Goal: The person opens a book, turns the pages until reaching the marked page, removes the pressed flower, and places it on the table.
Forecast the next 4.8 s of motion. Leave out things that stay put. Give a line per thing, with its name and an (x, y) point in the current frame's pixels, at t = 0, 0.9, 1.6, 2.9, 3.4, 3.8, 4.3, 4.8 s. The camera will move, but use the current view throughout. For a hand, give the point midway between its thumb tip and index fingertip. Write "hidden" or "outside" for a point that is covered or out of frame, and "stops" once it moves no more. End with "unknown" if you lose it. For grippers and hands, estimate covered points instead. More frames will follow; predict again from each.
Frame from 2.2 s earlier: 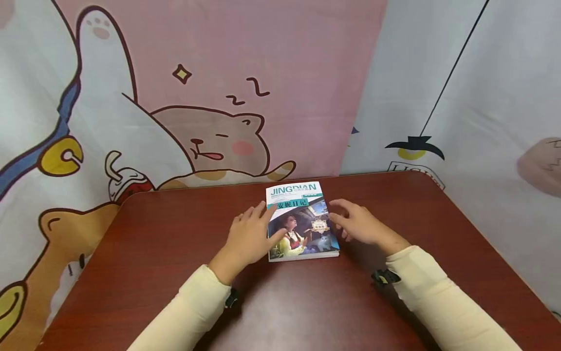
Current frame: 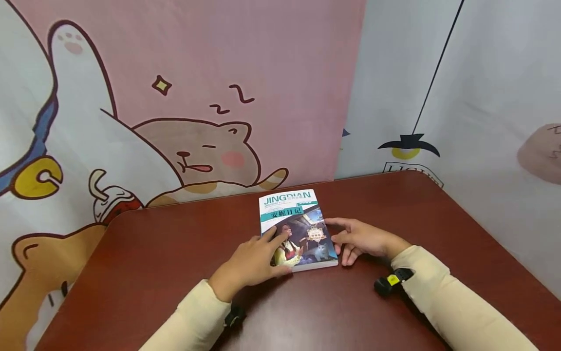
left hand: (298, 251) (296, 246) (294, 241) (293, 227) (286, 222) (287, 223) (285, 223) (278, 225)

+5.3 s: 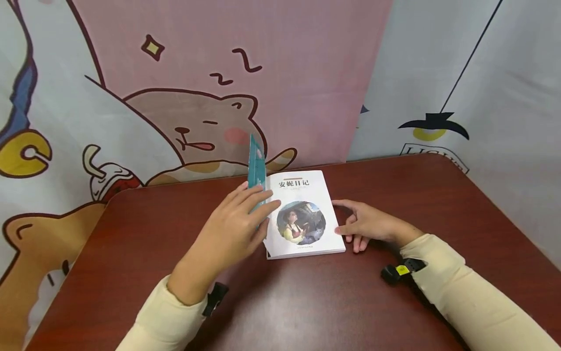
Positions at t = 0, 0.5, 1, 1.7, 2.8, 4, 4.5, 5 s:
paperback book with a teal and white illustrated cover: (298, 213) (294, 213) (288, 212) (279, 212) (275, 214) stops
left hand: (278, 210) (270, 209) (266, 210) (254, 220) (256, 222) (303, 239) unknown

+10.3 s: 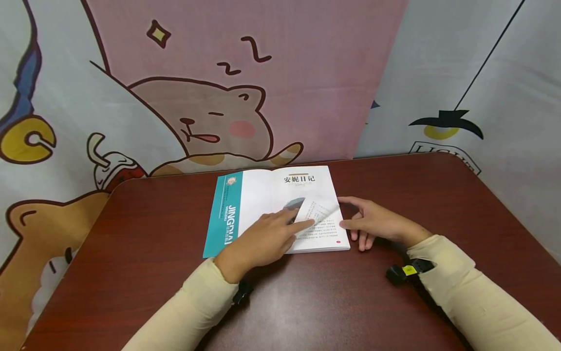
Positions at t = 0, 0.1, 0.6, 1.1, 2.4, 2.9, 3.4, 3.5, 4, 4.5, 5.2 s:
left hand: (310, 229) (309, 228) (306, 225) (307, 222) (297, 223) stops

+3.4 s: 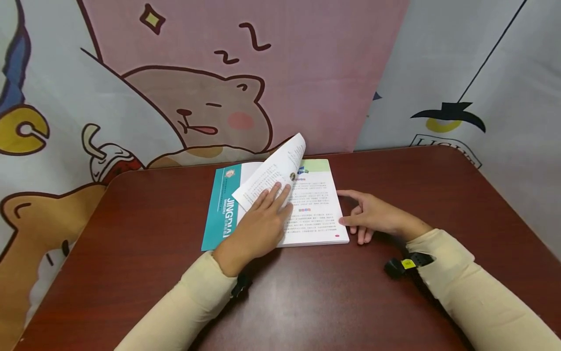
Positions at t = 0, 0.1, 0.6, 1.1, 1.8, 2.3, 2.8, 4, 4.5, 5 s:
left hand: (292, 215) (293, 215) (292, 216) (295, 214) (295, 217) (299, 218) (308, 229) (308, 228) (308, 228) (308, 233)

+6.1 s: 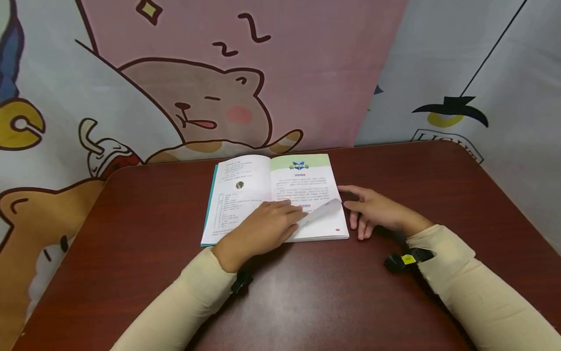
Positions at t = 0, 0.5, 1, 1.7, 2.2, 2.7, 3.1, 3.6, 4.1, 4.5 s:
left hand: (308, 222) (311, 209) (310, 211) (308, 216) (309, 213) (307, 211) (306, 211) stops

